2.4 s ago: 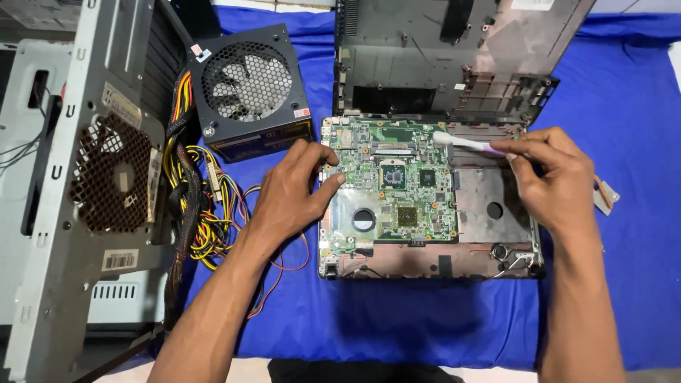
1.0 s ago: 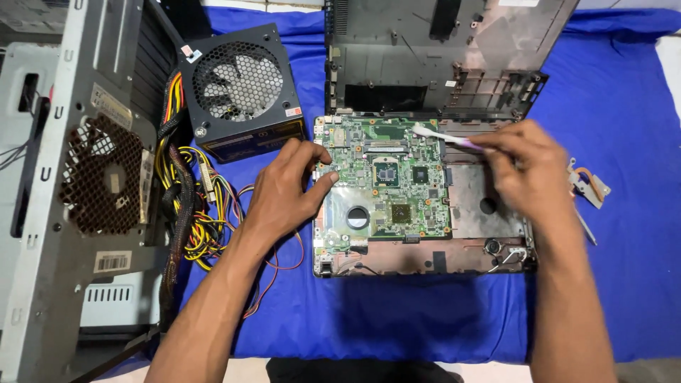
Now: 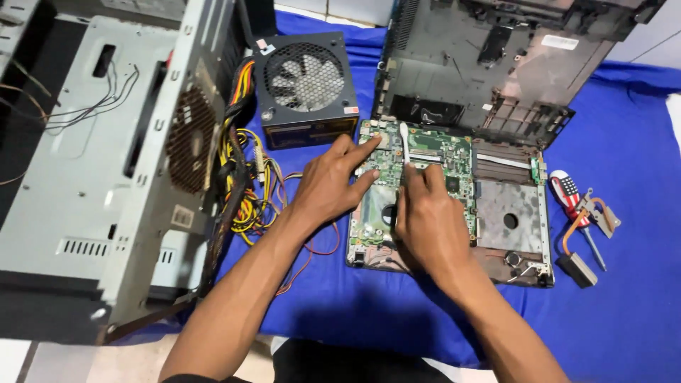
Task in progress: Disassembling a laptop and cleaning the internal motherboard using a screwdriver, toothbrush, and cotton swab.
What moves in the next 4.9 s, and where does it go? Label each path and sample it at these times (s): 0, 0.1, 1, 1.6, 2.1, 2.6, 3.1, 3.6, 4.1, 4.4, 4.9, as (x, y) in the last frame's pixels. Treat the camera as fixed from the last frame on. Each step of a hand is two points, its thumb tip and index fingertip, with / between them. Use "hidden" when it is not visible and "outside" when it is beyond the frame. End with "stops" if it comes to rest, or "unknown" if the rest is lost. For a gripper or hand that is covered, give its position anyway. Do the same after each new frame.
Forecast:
white and purple toothbrush: (408, 166) (398, 181) (374, 180) (375, 180) (370, 184) (396, 159) (398, 152) (405, 178) (416, 183) (437, 175) (434, 168)
left hand: (374, 177)/(377, 144) (372, 175)/(376, 141) (363, 162)/(370, 130) (361, 161)/(362, 145) (357, 159)/(359, 143) (357, 160)/(360, 145) (353, 161)/(353, 154) (340, 160)/(355, 149) (351, 161)/(355, 150) (348, 162)/(350, 152) (348, 163)/(350, 153)
right hand: (405, 191)/(406, 170) (395, 203)/(398, 184) (373, 202)/(377, 185) (375, 199)/(378, 182) (368, 208)/(370, 186) (418, 190)/(399, 163) (430, 159)/(400, 153) (431, 185)/(410, 179) (443, 192)/(422, 185) (472, 188)/(445, 173) (464, 183)/(442, 166)

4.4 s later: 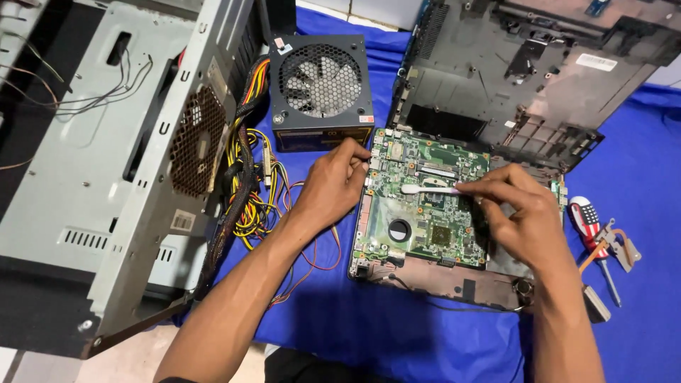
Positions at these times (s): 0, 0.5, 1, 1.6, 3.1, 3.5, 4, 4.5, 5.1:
white and purple toothbrush: (453, 190) (450, 183) (453, 178) (422, 203) (426, 203) (422, 202) (413, 204) (414, 201) (420, 196)
right hand: (489, 207)/(462, 189) (481, 202)/(459, 182) (483, 205)/(462, 179) (422, 232)/(424, 212) (427, 224)/(427, 209) (425, 223)/(422, 207) (415, 220)/(416, 201) (414, 224)/(419, 203) (421, 221)/(419, 203)

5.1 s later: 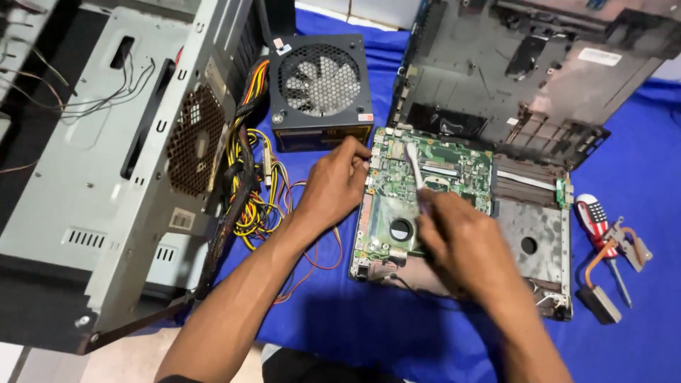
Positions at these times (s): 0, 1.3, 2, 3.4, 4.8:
white and purple toothbrush: (421, 191) (436, 202) (422, 213) (503, 283) (423, 277)
right hand: (422, 217)/(421, 199) (463, 218)/(443, 201) (448, 223)/(426, 211) (532, 301)/(517, 283) (451, 302)/(430, 276)

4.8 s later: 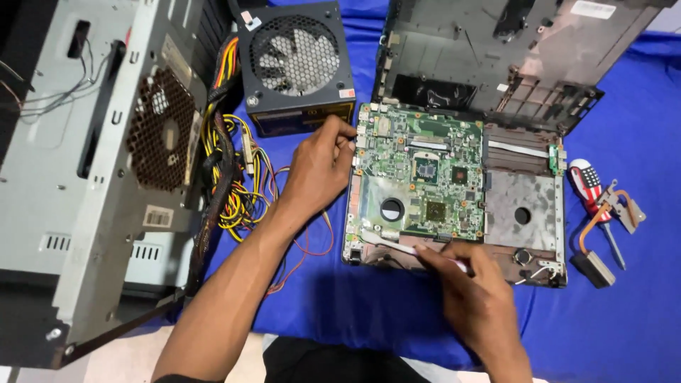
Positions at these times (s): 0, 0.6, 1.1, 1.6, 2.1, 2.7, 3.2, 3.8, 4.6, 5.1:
white and purple toothbrush: (415, 251) (406, 241) (367, 260) (371, 263) (495, 259) (474, 231) (486, 229) (486, 203) (523, 157) (512, 153)
right hand: (444, 274)/(422, 250) (424, 257)/(412, 241) (378, 298)/(375, 265) (375, 305)/(379, 266) (511, 292)/(510, 266) (473, 261)/(479, 235) (481, 255)/(492, 228) (489, 229)/(501, 204) (538, 163)/(530, 150) (524, 158)/(523, 150)

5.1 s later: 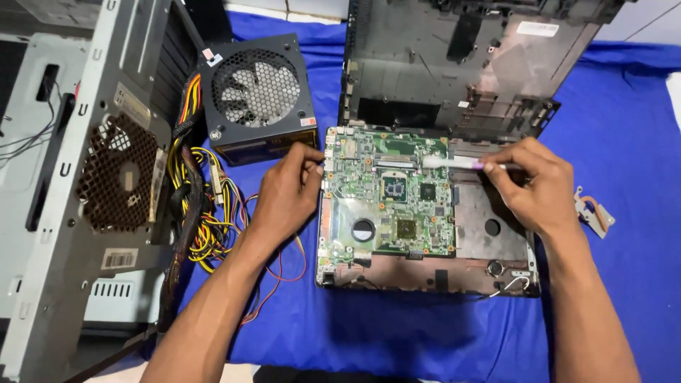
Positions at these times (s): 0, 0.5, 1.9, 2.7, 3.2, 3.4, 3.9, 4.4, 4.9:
white and purple toothbrush: (478, 165) (477, 161) (433, 174) (420, 169) (404, 185) (415, 185) (417, 195) (437, 231) (451, 237)
right hand: (490, 168)/(488, 162) (493, 165)/(492, 158) (453, 187)/(439, 178) (447, 183)/(425, 174) (428, 193)/(410, 187) (441, 193)/(423, 187) (440, 200)/(425, 195) (468, 232)/(446, 227) (461, 238)/(458, 229)

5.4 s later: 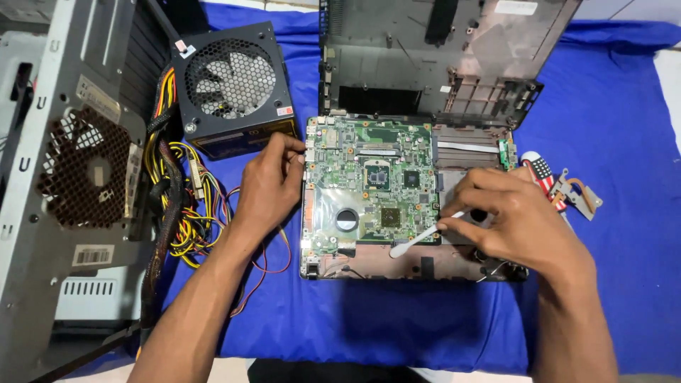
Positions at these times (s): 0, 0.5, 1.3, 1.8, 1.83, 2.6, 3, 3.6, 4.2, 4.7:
white and purple toothbrush: (436, 228) (438, 224) (442, 216) (450, 212) (451, 213) (468, 198) (473, 189) (484, 175) (472, 177) (447, 221)
right hand: (443, 227)/(450, 220) (448, 221)/(452, 215) (450, 215)/(458, 208) (458, 215)/(468, 205) (456, 215)/(464, 207) (477, 199)/(488, 187) (485, 188)/(496, 182) (495, 173)/(506, 170) (495, 181)/(515, 186) (456, 239)/(470, 221)

